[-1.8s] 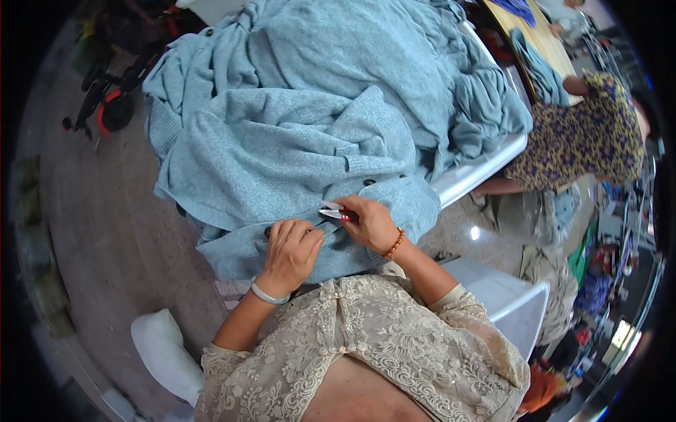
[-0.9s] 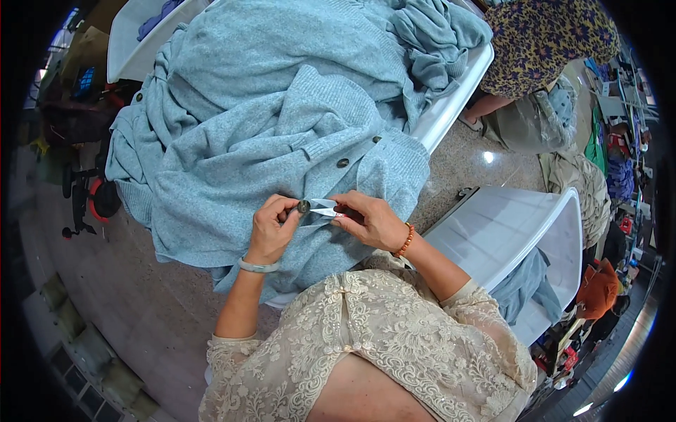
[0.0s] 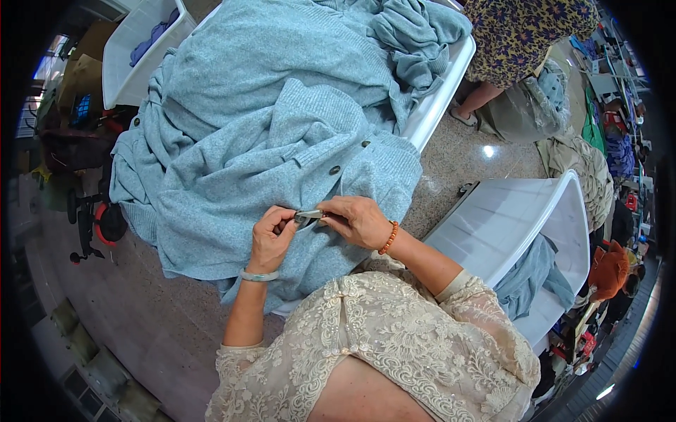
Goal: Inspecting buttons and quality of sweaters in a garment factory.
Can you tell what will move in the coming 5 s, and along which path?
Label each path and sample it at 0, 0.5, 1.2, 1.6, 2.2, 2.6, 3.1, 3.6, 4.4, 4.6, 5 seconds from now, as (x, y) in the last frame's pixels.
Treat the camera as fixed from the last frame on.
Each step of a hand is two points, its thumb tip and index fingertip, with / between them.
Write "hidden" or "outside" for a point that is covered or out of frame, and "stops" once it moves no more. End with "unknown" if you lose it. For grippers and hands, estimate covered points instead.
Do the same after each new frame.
red thread snips: (316, 214) (318, 216) (184, 107) (194, 133) stops
light blue buttoned cardigan: (287, 185) (284, 186) (252, 198) (284, 182) (267, 186) (276, 185) (285, 179) (284, 182) (289, 179) (288, 175) (275, 169)
left hand: (297, 221)/(297, 218) (298, 222)/(298, 217) (303, 227)/(300, 221) (306, 226)/(304, 223) (309, 219)/(306, 218) (300, 216)/(301, 217) (299, 233)/(301, 223) (295, 228)/(296, 222) (337, 177)/(331, 171) (335, 175)/(327, 167) (346, 173)/(339, 172)
right hand: (326, 220)/(321, 207) (327, 222)/(322, 208) (190, 103)/(176, 93) (327, 231)/(330, 224) (324, 234)/(320, 227) (314, 229)/(310, 221) (317, 232)/(311, 223) (335, 226)/(337, 218) (359, 196)/(360, 190) (360, 194)/(361, 188) (360, 191)/(359, 184)

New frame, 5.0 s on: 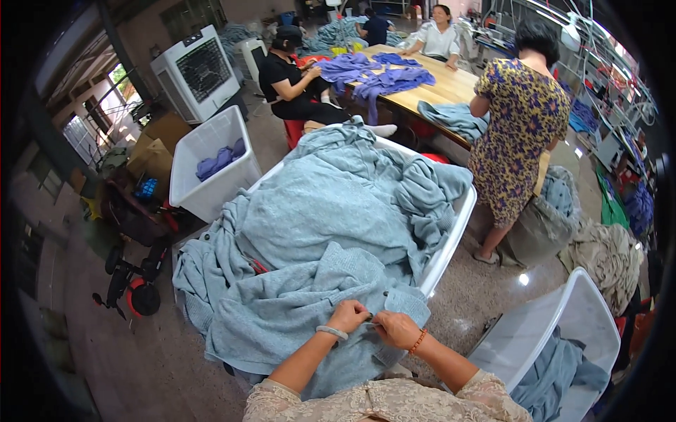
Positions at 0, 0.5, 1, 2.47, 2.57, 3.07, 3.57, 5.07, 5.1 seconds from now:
light blue buttoned cardigan: (315, 306) (314, 308) (326, 313) (310, 318) (308, 317) (328, 309) (317, 321) hidden hidden
left hand: (369, 315)/(364, 314) (376, 331)/(378, 321) (365, 328)/(368, 326) (402, 297)/(401, 300) (405, 301)/(403, 301) (391, 307)/(393, 305) (375, 383)/(387, 348) outside outside
right hand: (378, 328)/(377, 323) (382, 329)/(379, 318) (382, 337)/(385, 333) (405, 306)/(405, 294) (407, 308)/(407, 297) (410, 311)/(403, 305) (423, 297)/(427, 289) unknown

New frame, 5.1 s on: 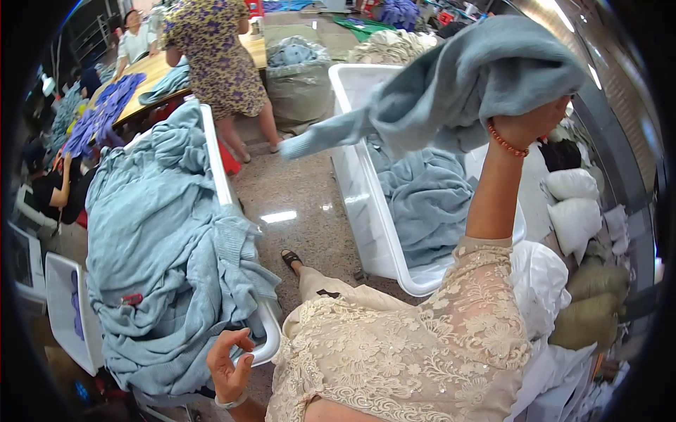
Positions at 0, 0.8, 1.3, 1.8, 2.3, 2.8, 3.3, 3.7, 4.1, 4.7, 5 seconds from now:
red thread snips: (131, 300) (131, 300) (136, 316) (128, 329) (121, 341) stops
light blue buttoned cardigan: (150, 219) (150, 219) (145, 241) (143, 245) (144, 230) (179, 165) (202, 318) (200, 307) (193, 302) (199, 301) (196, 285)
left hand: (254, 356)/(246, 333) (145, 315)/(143, 319) (143, 320)/(137, 324) (137, 345)/(122, 341) (120, 257)/(112, 238) (156, 168)/(156, 157) (217, 400)/(215, 393) (265, 345)/(245, 339) (241, 342)/(237, 342) (240, 354)/(226, 354) (227, 363)/(212, 356)
right hand: (524, 64)/(542, 54) (225, 201)/(217, 194) (163, 287)/(150, 282) (144, 204)/(148, 212) (170, 159)/(174, 166) (140, 58)/(144, 39) (117, 327)/(106, 324) (253, 316)/(244, 315) (249, 317)/(231, 322) (197, 193)/(180, 188) (195, 103)/(183, 104)

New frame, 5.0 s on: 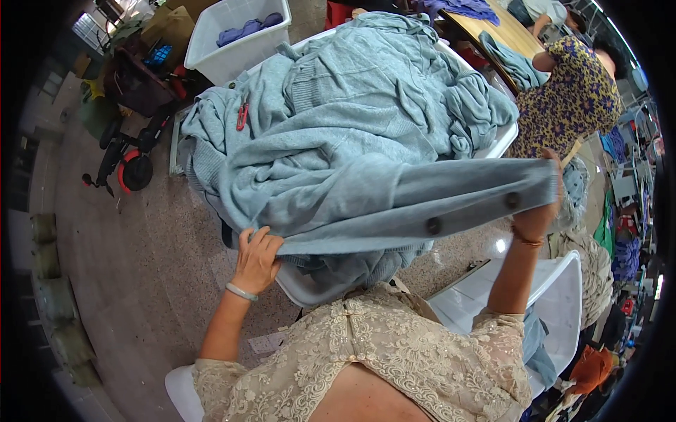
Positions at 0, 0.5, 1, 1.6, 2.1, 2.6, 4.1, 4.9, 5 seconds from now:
light blue buttoned cardigan: (349, 195) (502, 193) (334, 141) (339, 127) (330, 136) (355, 123) (345, 190) (336, 151) (342, 153)
left hand: (277, 257)/(280, 243) (418, 312)/(437, 296) (277, 202)/(259, 183) (308, 209)/(304, 192) (244, 182)/(235, 174) (286, 188)/(294, 170) (226, 261)/(223, 256) (274, 101)/(266, 81) (277, 102)/(270, 79)
right hand: (550, 172)/(544, 150) (603, 59)/(598, 48) (365, 123)/(363, 77) (429, 163)/(418, 143) (363, 159)/(356, 135) (338, 207)/(334, 185) (447, 206)/(444, 199) (345, 82)/(338, 73) (358, 78)/(348, 69)

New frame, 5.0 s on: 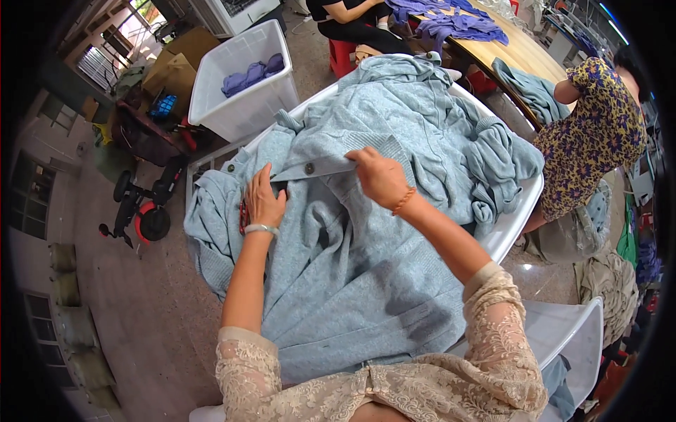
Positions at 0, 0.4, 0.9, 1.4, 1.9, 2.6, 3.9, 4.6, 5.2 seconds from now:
light blue buttoned cardigan: (354, 253) (376, 261) (374, 304) (365, 311) (355, 308) (371, 308) (367, 295) (370, 292) (374, 282)
left hand: (279, 191)/(269, 166) (232, 228)/(236, 209) (234, 327)/(243, 311) (274, 343)/(275, 333) (318, 358)/(314, 349) (329, 346)/(330, 334) (329, 337)/(330, 333) (378, 318)/(381, 309) (378, 308)/(378, 308)
right hand: (365, 166)/(353, 155) (504, 172)/(495, 157) (478, 281)/(468, 272) (485, 275)/(478, 263) (334, 352)/(326, 343) (345, 354)/(344, 348) (349, 346)/(342, 337) (387, 339)/(393, 335) (385, 326)/(386, 315)

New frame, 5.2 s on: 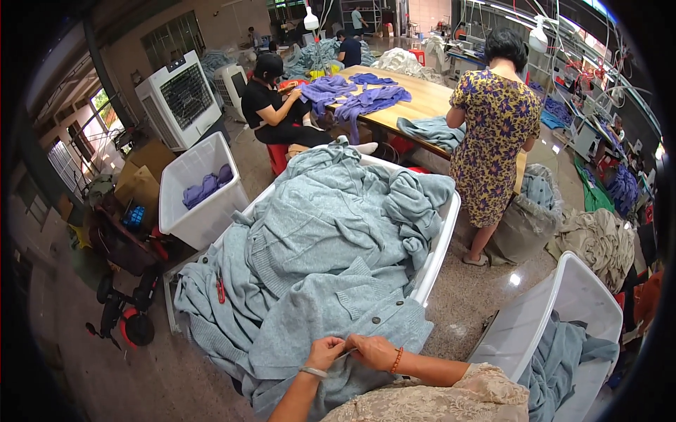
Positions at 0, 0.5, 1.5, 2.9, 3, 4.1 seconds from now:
left hand: (345, 343)/(346, 345) (347, 353)/(348, 350) (373, 331)/(373, 326) (371, 332)/(373, 330) (371, 332)/(372, 330) (394, 319)/(389, 320)
right hand: (353, 353)/(351, 344) (359, 354)/(352, 347) (392, 338)/(395, 335) (387, 335)/(383, 334) (387, 335)/(384, 334) (411, 315)/(413, 312)

